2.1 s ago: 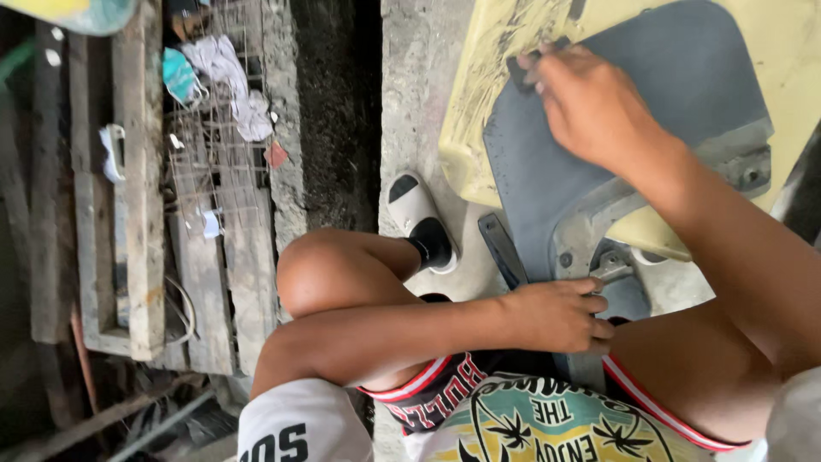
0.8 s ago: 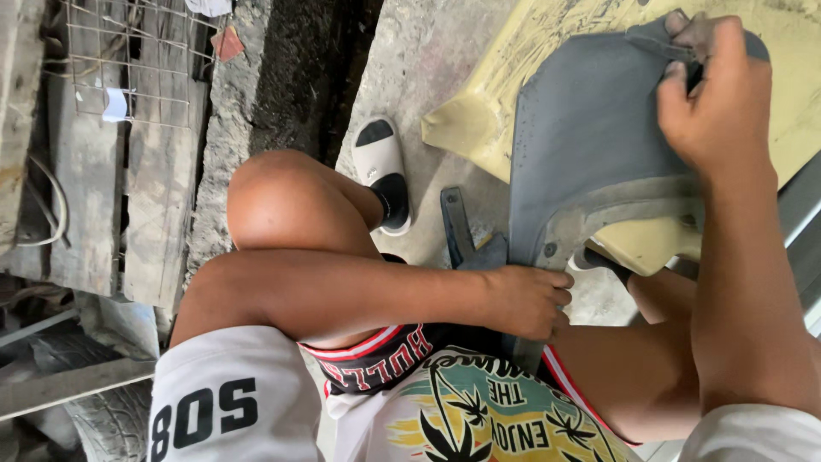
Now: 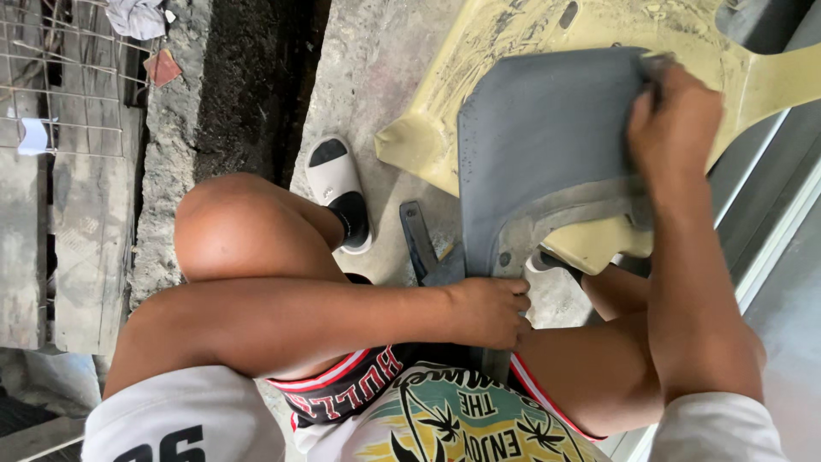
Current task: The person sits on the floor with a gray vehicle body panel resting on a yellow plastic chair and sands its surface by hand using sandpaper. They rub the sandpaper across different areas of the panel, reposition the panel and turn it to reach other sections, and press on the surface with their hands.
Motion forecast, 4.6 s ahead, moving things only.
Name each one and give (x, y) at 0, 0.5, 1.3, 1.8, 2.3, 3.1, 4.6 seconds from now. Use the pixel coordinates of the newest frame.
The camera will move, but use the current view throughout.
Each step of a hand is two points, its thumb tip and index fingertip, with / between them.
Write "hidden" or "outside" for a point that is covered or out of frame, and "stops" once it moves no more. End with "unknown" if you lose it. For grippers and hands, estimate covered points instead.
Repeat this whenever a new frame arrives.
folded piece of sandpaper: (654, 71) (608, 80) (647, 53) (487, 163) (481, 207) (663, 150) (478, 191)
left hand: (497, 339)/(492, 339) (497, 337)/(500, 337) (495, 330)/(491, 329) (497, 337)/(499, 336) (497, 339)/(504, 336) (493, 335)/(505, 340) (494, 336)/(509, 340)
right hand: (643, 93)/(641, 77) (606, 126)/(605, 97) (645, 88)/(626, 44) (530, 189)/(493, 163) (513, 244)/(484, 222) (640, 188)/(626, 153) (514, 224)/(484, 200)

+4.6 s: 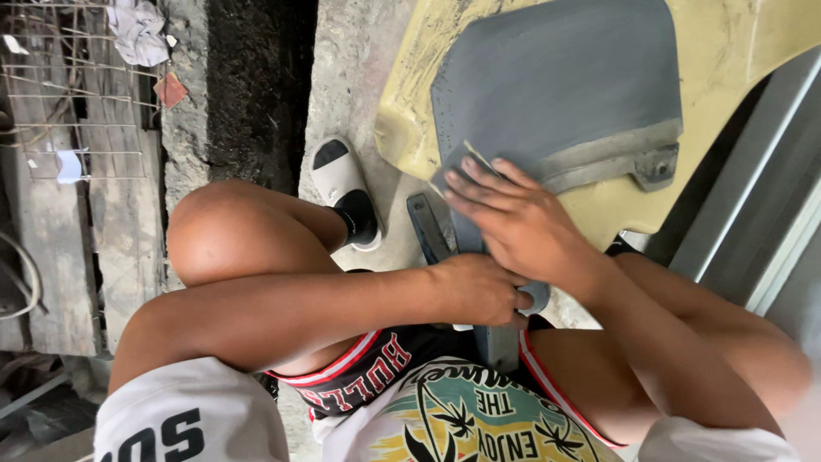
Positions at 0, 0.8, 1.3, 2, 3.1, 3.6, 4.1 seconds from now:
gray mud flap panel: (539, 128) (547, 119) (544, 134) (545, 122) (534, 128) (528, 119) (495, 120)
folded piece of sandpaper: (462, 173) (612, 84) (530, 89) outside (556, 29) (591, 25) (573, 22)
left hand: (496, 318)/(514, 322) (507, 308)/(511, 309) (511, 317)/(514, 315) (511, 309)/(508, 300) (496, 310)/(493, 307) (492, 302)/(510, 309) (467, 272)/(477, 269)
right hand: (502, 204)/(468, 182) (614, 123)/(586, 95) (568, 126)/(533, 100) (594, 18)/outside (556, 69)/(547, 6) (593, 61)/(590, 13) (575, 61)/(579, 13)

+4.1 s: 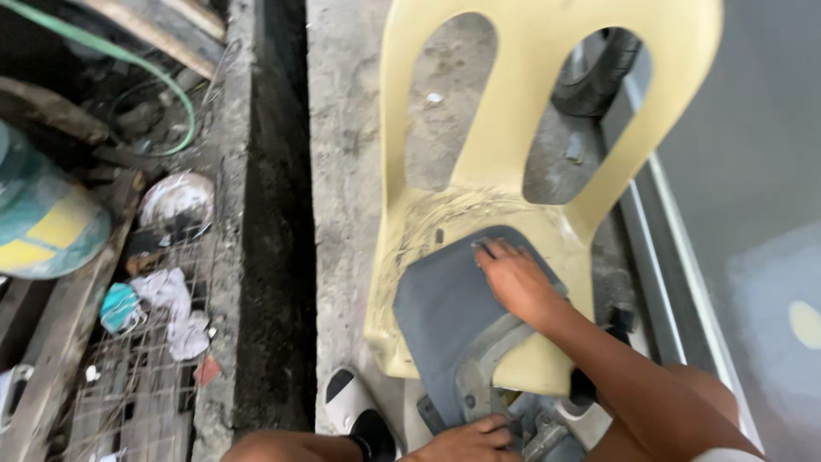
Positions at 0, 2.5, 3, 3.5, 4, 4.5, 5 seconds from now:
gray mud flap panel: (464, 318) (462, 303) (460, 311) (472, 301) (492, 316) stops
folded piece of sandpaper: (482, 248) (416, 309) (410, 317) (446, 317) (445, 323) (462, 288) (443, 306)
left hand: outside/(504, 460) outside outside outside/(502, 459) outside outside outside
right hand: (495, 268)/(483, 243) (433, 343)/(411, 323) (424, 349)/(397, 332) (458, 343)/(431, 328) (443, 361)/(424, 328) (458, 319)/(447, 292) (449, 334)/(429, 308)

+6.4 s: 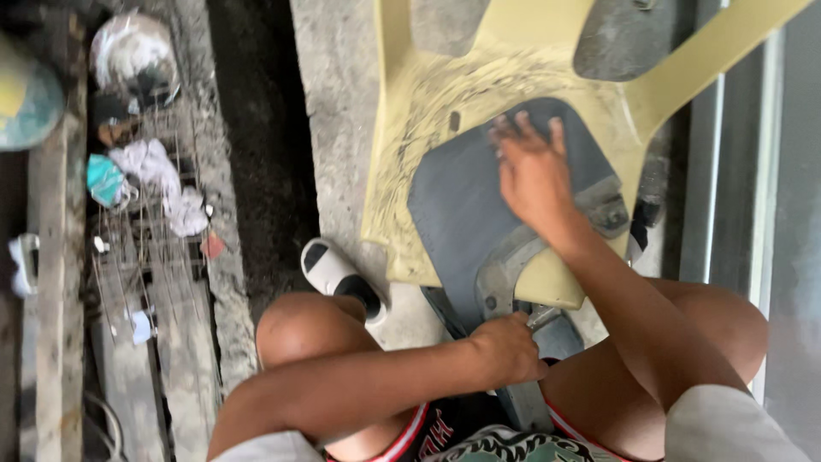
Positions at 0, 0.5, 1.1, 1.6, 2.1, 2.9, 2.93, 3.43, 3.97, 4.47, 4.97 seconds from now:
gray mud flap panel: (500, 216) (515, 216) (517, 218) (519, 214) (516, 209) (528, 207) (529, 209) (506, 208) (511, 200) (509, 201) (498, 189)
folded piece of sandpaper: (509, 130) (495, 120) (476, 137) (486, 127) (503, 116) (436, 252) (444, 244) (505, 144) (450, 256) (489, 177) (501, 153)
left hand: (512, 368)/(516, 372) (520, 368)/(527, 373) (517, 372)/(526, 379) (522, 366)/(527, 369) (514, 358)/(522, 357) (520, 369)/(530, 368) (519, 368)/(529, 367) (472, 363)/(509, 355) (459, 360)/(502, 357) (480, 346)/(511, 341) (515, 320)/(521, 308)
right hand: (501, 161)/(484, 142) (497, 148)/(478, 130) (486, 166)/(469, 152) (493, 155)/(476, 138) (502, 138)/(488, 127) (466, 267)/(444, 260) (475, 250)/(459, 246) (524, 166)/(509, 136) (474, 267)/(442, 258) (507, 203)/(498, 184) (484, 194)/(488, 181)

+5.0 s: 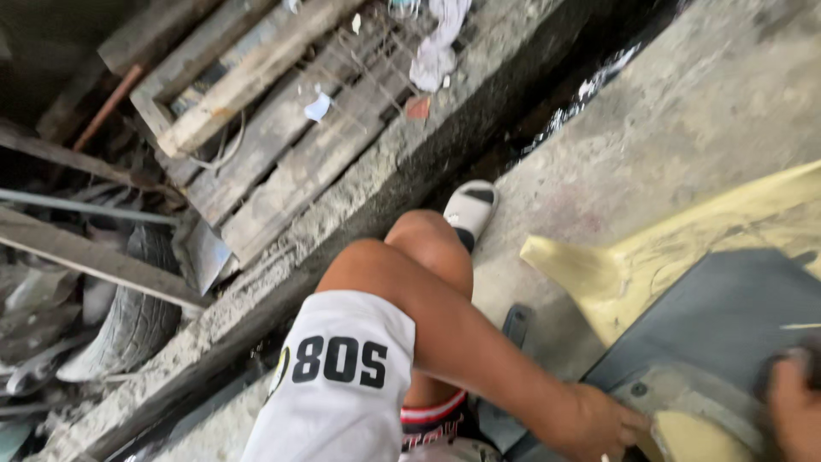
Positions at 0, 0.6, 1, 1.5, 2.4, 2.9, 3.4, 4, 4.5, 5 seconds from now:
gray mud flap panel: (706, 346) (716, 353) (721, 369) (708, 365) (726, 383) (728, 381) (729, 378) (745, 392) (743, 392) (723, 367)
folded piece of sandpaper: (803, 349) (752, 321) (779, 335) (735, 325) outside outside outside (720, 299) (749, 292) outside
left hand: (583, 443)/(594, 440) (573, 413)/(586, 412) (569, 413)/(581, 415) (565, 405)/(589, 420) (543, 461)/outside (541, 444)/outside (543, 449)/outside (535, 443)/outside (537, 438)/outside (551, 442)/outside
right hand: (727, 353)/(745, 348) (725, 352)/(755, 328) (685, 378)/(759, 335) (676, 381)/(715, 335) (780, 376)/(792, 345) (775, 357)/(805, 324) (795, 346)/(820, 319) (665, 354)/(694, 316) (687, 343)/(714, 306) (778, 327)/outside

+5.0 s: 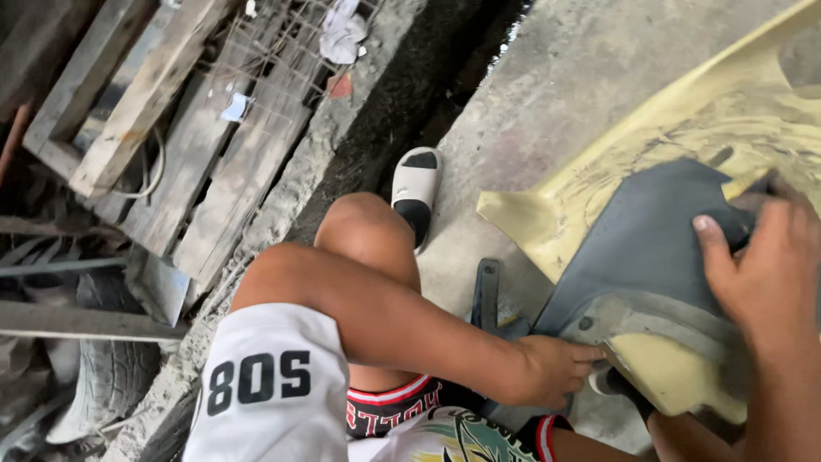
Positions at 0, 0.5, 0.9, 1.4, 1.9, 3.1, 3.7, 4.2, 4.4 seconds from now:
gray mud flap panel: (661, 269) (665, 266) (675, 271) (674, 286) (674, 290) (676, 287) stops
folded piece of sandpaper: (750, 199) (722, 247) (625, 265) (644, 239) (714, 199) (692, 216) (689, 221) (734, 210) (714, 185)
left hand: (525, 375)/(545, 389) (535, 378)/(550, 384) (526, 378)/(545, 386) (510, 385)/(540, 397) (505, 372)/(541, 397) (515, 385)/(549, 404) (523, 389)/(546, 396) (517, 388)/(547, 401) (515, 387)/(547, 401)
right hand: (695, 222)/(736, 213) (702, 242)/(718, 227) (620, 281)/(624, 255) (644, 266)/(637, 243) (698, 209)/(698, 185) (693, 227)/(697, 222) (674, 229)/(693, 212) (717, 219)/(734, 213) (694, 214)/(698, 199)

